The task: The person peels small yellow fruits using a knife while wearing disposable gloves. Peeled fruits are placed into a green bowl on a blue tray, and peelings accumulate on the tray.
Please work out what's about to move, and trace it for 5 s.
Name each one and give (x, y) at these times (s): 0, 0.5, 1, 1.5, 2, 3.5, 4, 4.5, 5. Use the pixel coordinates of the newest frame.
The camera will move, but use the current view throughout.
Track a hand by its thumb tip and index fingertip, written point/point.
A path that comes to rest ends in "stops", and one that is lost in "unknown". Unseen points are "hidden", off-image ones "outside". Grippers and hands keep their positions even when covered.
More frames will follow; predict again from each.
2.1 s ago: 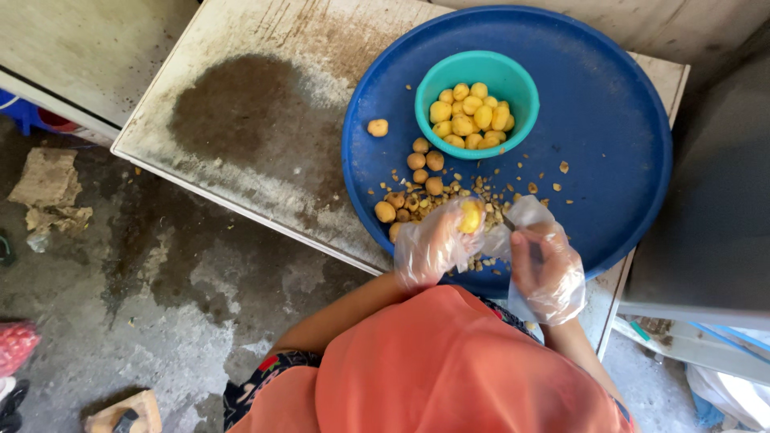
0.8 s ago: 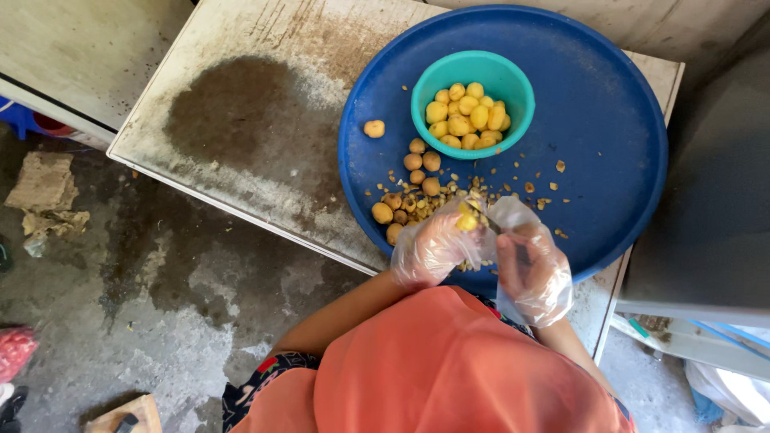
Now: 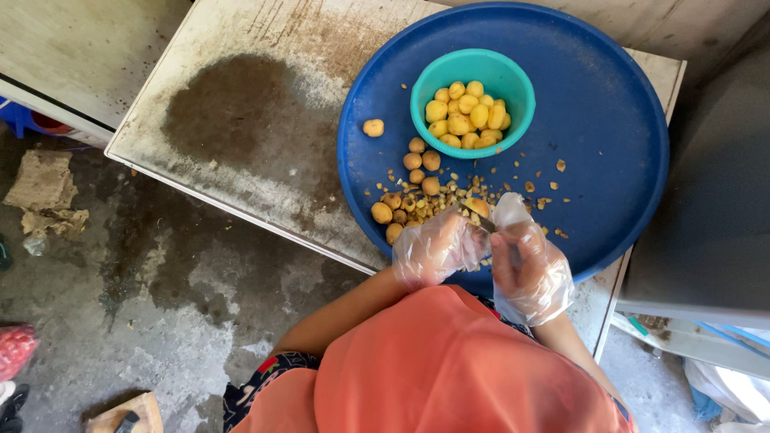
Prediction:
small yellow fruit: (475, 212) (472, 214) (472, 215) (473, 217) (467, 218) (468, 232) (468, 221) (470, 211) (470, 212)
left hand: (483, 241)/(479, 228) (480, 235)/(472, 215) (468, 230)/(472, 219) (466, 213)/(481, 215) (474, 223)/(464, 210) (464, 220)/(469, 216) (462, 214)/(474, 217) (455, 199)/(476, 215) (453, 199)/(470, 222)
right hand: (497, 232)/(501, 232) (508, 224)/(513, 228) (501, 231)/(507, 228) (492, 239)/(512, 233) (506, 230)/(524, 222) (499, 241)/(505, 242) (504, 237)/(511, 240) (493, 238)/(501, 239) (494, 237)/(499, 235)

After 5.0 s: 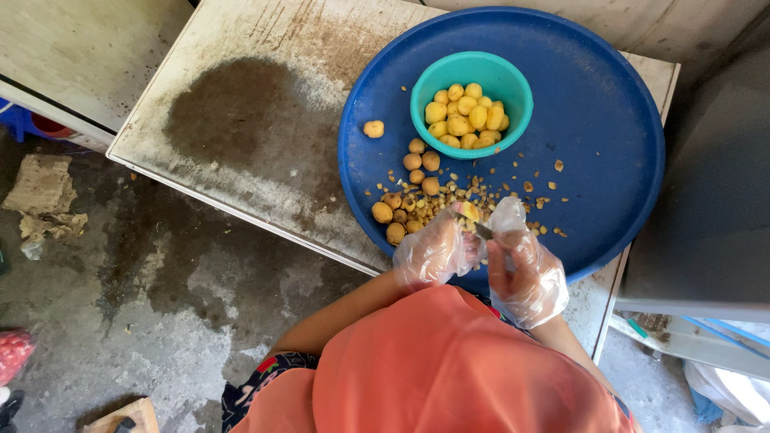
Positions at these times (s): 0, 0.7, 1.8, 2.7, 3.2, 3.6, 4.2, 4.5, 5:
left hand: (452, 202)/(469, 224) (450, 205)/(469, 222) (451, 196)/(476, 206) (457, 211)/(478, 215) (478, 229)/(489, 225) (477, 241)/(477, 221) (461, 216)/(474, 216) (453, 216)/(463, 208) (455, 218)/(468, 213)

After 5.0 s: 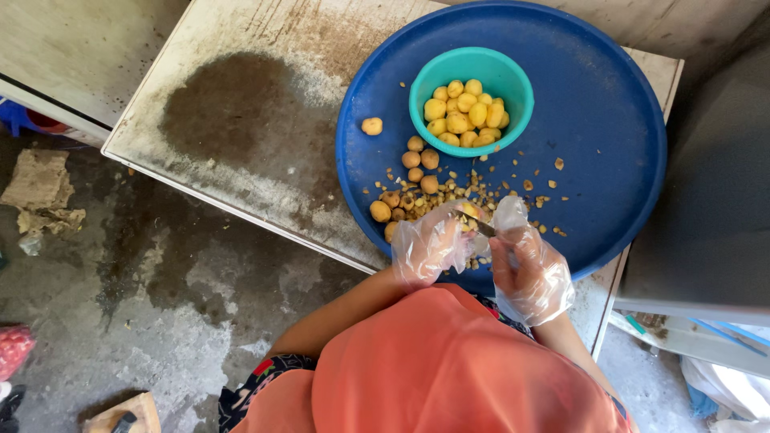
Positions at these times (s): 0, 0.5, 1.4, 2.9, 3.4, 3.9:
small knife: (488, 230) (490, 229) (510, 225) (491, 235) (487, 236) (509, 228)
left hand: (455, 216)/(468, 211) (455, 218)/(466, 210) (468, 235)/(474, 227) (476, 244)/(473, 224) stops
right hand: (498, 237)/(502, 230) (497, 235)/(505, 235) (513, 228)/(519, 231) (497, 238)/(502, 237) (494, 241)/(500, 234) (510, 229)/(525, 236)

